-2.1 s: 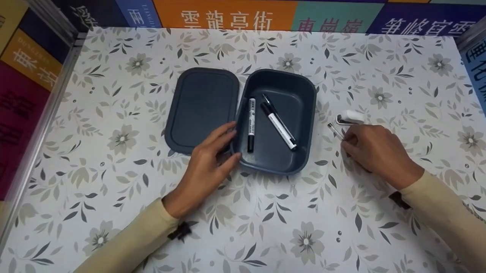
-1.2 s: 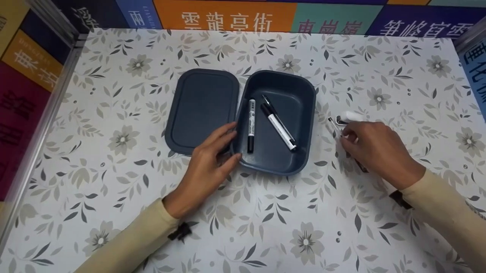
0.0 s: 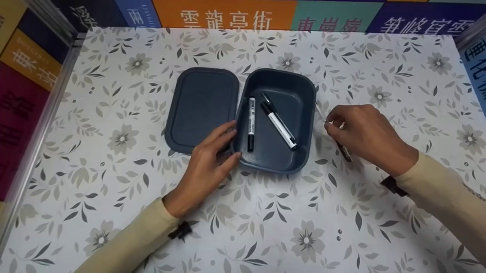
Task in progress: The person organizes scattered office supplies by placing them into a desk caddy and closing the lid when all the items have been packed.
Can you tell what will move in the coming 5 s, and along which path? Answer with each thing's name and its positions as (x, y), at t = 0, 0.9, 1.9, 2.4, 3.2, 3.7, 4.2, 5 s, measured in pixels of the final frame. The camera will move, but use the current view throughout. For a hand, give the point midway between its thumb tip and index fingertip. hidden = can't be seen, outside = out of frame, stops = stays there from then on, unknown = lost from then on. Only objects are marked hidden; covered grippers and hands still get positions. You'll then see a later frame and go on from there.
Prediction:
clear pen with black grip: (333, 132) (317, 128) (296, 129) (285, 129) (273, 139) stops
right hand: (332, 122) (315, 117) (296, 119) (284, 121) (277, 129) (282, 126) (293, 121) (314, 115)

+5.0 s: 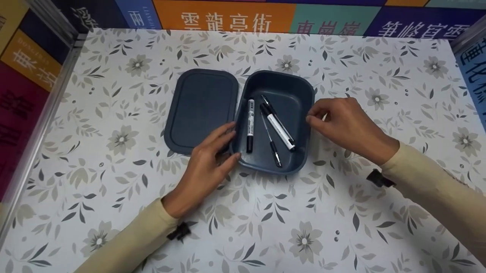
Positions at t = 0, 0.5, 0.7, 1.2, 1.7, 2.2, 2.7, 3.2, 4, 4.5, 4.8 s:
small white stapler: hidden hidden hidden (349, 117) (348, 118) (348, 117) (347, 116) (340, 109) (325, 93) (307, 94) (297, 94)
right hand: (312, 117) (333, 111) (339, 110) (345, 109) (350, 114) (351, 116) (351, 113) (342, 109) (331, 93) (312, 93) (304, 95)

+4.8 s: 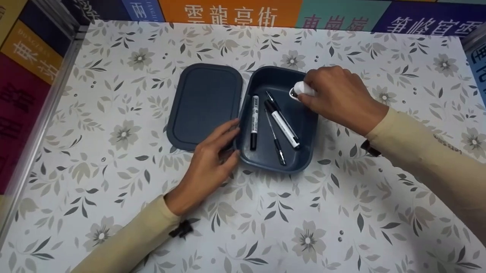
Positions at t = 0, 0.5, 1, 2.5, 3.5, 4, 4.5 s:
small white stapler: (303, 91) (296, 99) (293, 102) stops
left hand: (243, 136) (243, 136) (243, 136) (243, 136) (196, 142) (181, 139) (181, 135)
right hand: (310, 92) (305, 98) (305, 99) (295, 101) (241, 169) (223, 165) (222, 155)

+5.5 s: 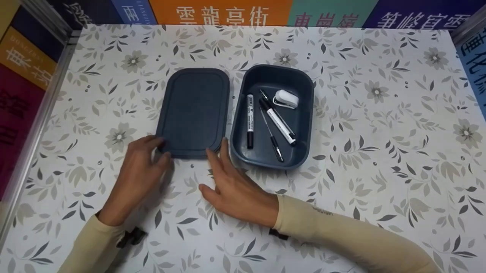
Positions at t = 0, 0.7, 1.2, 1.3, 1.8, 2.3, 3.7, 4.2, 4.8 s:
dark blue plastic lid: (194, 112) (188, 116) (188, 116) (187, 116) (192, 121) (184, 120) (166, 92) (178, 84) (206, 80)
left hand: (170, 142) (184, 143) (193, 149) (202, 153) (194, 150) (198, 152) (124, 116) (133, 119) (158, 114)
right hand: (210, 162) (207, 166) (204, 163) (203, 162) (210, 162) (202, 163) (201, 148) (213, 140) (243, 135)

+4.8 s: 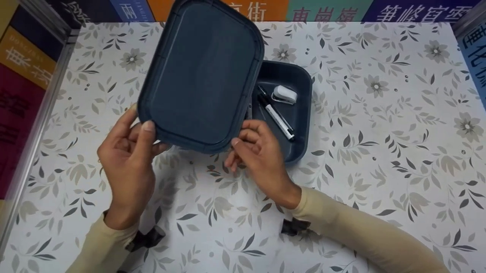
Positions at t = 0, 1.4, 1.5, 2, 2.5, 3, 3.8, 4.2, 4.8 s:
dark blue plastic lid: (202, 76) (273, 91) (276, 91) (285, 91) (290, 82) (293, 71) (285, 77) (272, 80) (267, 86)
left hand: (155, 110) (232, 126) (235, 127) (245, 129) (252, 133) (257, 124) (288, 79) (274, 69) (263, 78)
right hand: (241, 131) (311, 133) (315, 133) (326, 130) (338, 118) (342, 105) (316, 119) (292, 130) (275, 130)

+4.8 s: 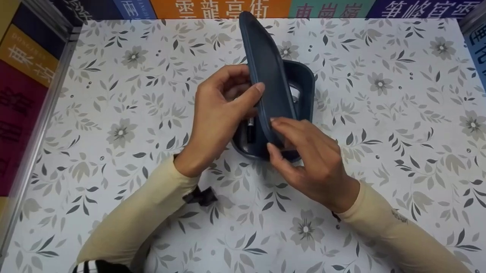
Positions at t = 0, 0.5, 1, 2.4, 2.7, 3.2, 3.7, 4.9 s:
dark blue plastic lid: (270, 83) (269, 87) (276, 88) (272, 103) (272, 105) (273, 107) stops
left hand: (266, 76) (252, 81) (249, 87) (240, 93) (240, 96) (244, 103) (245, 101) (245, 107)
right hand: (277, 129) (302, 104) (315, 94) (313, 107) (312, 108) (313, 109) (314, 111) (312, 113)

